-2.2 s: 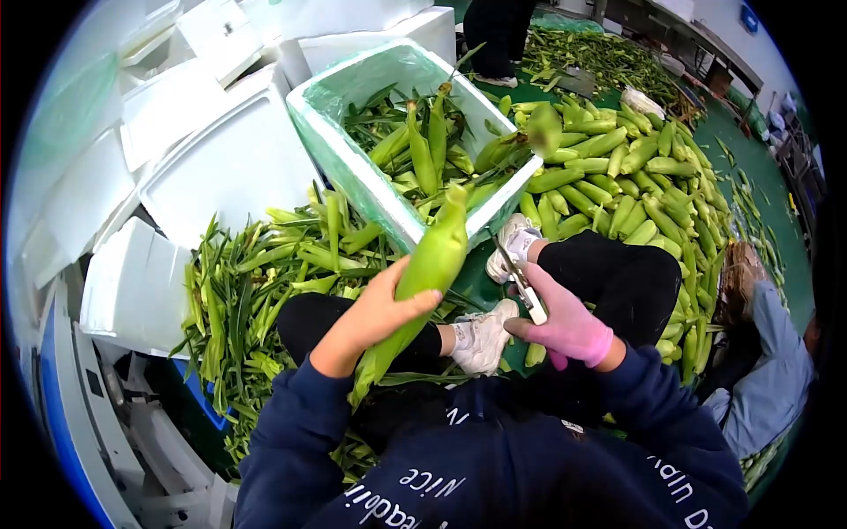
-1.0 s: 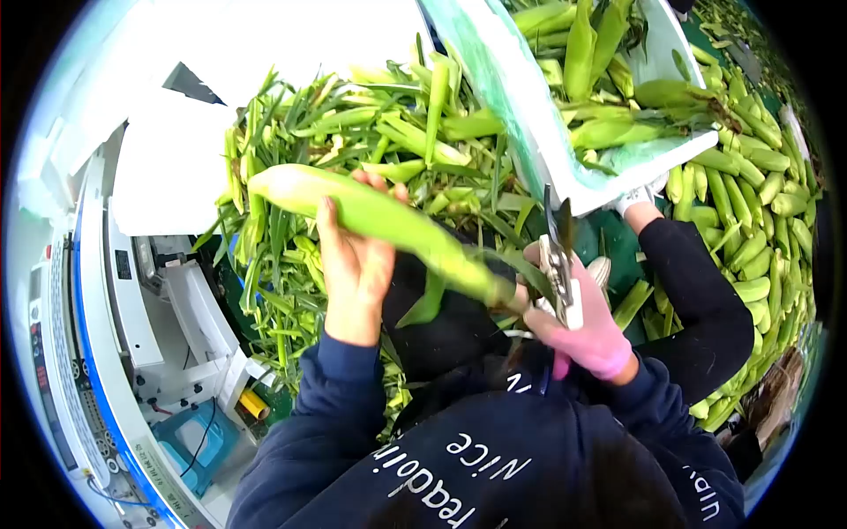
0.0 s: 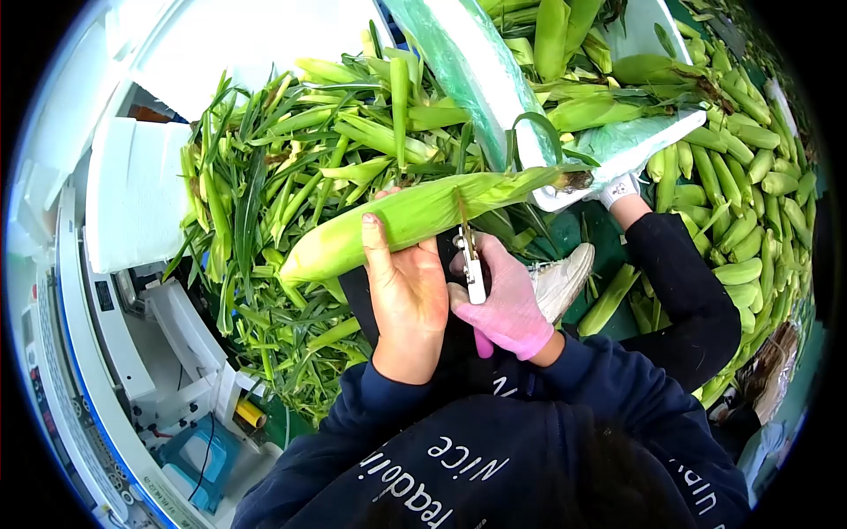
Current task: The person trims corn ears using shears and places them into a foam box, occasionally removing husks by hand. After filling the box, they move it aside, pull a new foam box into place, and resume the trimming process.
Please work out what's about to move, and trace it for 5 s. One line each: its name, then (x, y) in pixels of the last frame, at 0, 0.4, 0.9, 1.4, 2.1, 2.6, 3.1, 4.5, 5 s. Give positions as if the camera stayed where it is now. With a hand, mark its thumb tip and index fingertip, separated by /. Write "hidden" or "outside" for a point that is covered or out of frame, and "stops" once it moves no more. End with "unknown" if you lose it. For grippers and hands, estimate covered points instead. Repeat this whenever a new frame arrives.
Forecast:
pink-handled shears: (471, 264) (474, 282) (499, 270) (519, 314) (665, 324) (801, 318) (690, 323) (512, 297) (478, 273)
green corn ear: (390, 222) (382, 232) (401, 239) (428, 234) (642, 288) hidden hidden hidden hidden
green corn ear: hidden hidden hidden hidden hidden hidden (603, 1) (374, 208) (332, 249)
left hand: (361, 218)/(382, 195) (352, 215)/(380, 206) (366, 223)/(397, 215) (379, 218)/(418, 202) (638, 287)/(630, 235) (623, 63)/(628, 39) outside (280, 208)/(300, 176) (216, 337)/(224, 237)
right hand: (447, 291)/(463, 245) (458, 316)/(466, 275) (482, 306)/(483, 284) (504, 349)/(515, 285) (643, 341)/(637, 296) (806, 339)/(804, 308) (685, 336)/(669, 303) (490, 343)/(488, 279) (455, 322)/(441, 269)

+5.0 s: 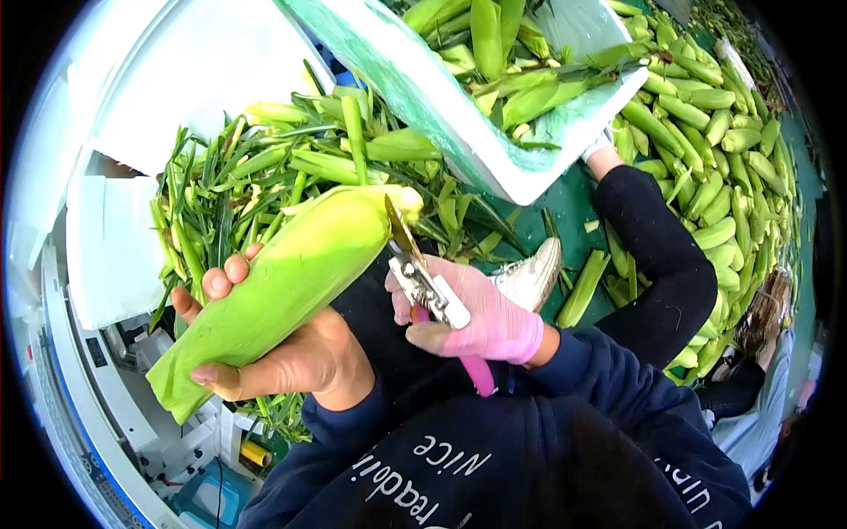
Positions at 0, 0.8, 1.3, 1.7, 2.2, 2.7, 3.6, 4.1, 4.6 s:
pink-handled shears: (427, 287) (470, 375) (388, 216) (522, 281) (627, 290) (751, 290) (521, 293) (474, 287) (442, 287)
green corn ear: (285, 284) (326, 318) (353, 347) (434, 297) (591, 242) hidden hidden hidden hidden
green corn ear: (540, 101) (540, 101) (540, 101) (540, 101) (540, 101) (564, 88) (427, 300) (348, 308) (325, 259)
left hand: (198, 372)/(193, 285) (280, 272)/(361, 303) (306, 329)/(386, 314) (450, 324)/(467, 278) (580, 173)/(613, 206) (569, 99)/(549, 82) (448, 307)/(446, 276) (299, 273)/(341, 255) (259, 286)/(277, 243)
right hand: (412, 336)/(392, 288) (487, 413)/(450, 401) (397, 228)/(381, 232) (509, 309)/(499, 283) (622, 306)/(614, 268) (764, 304)/(753, 279) (514, 320)/(514, 261) (462, 324)/(443, 292) (417, 330)/(411, 270)

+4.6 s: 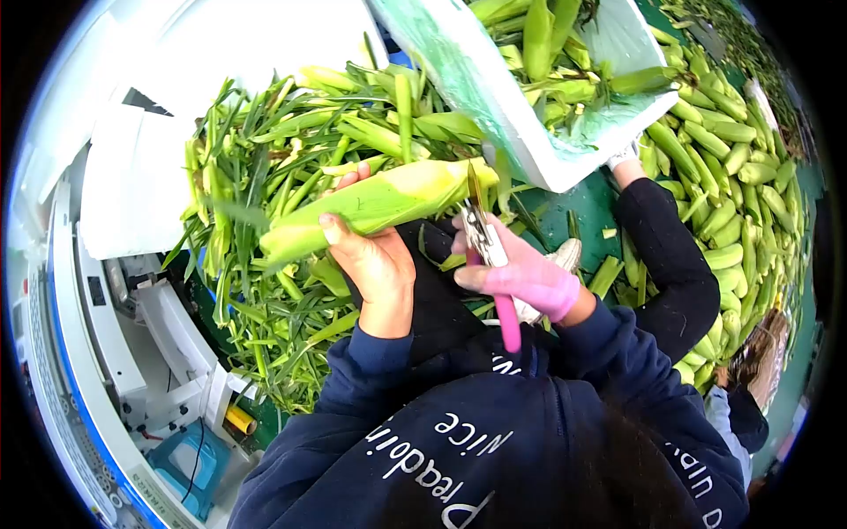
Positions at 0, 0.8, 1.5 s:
pink-handled shears: (486, 245) (474, 224) (524, 258)
green corn ear: (375, 206) (379, 275) (458, 316)
left hand: (311, 215)/(332, 182) (343, 238)/(392, 228) (425, 260)/(428, 248)
right hand: (460, 281)/(456, 229) (459, 249)/(448, 224) (513, 279)/(489, 269)

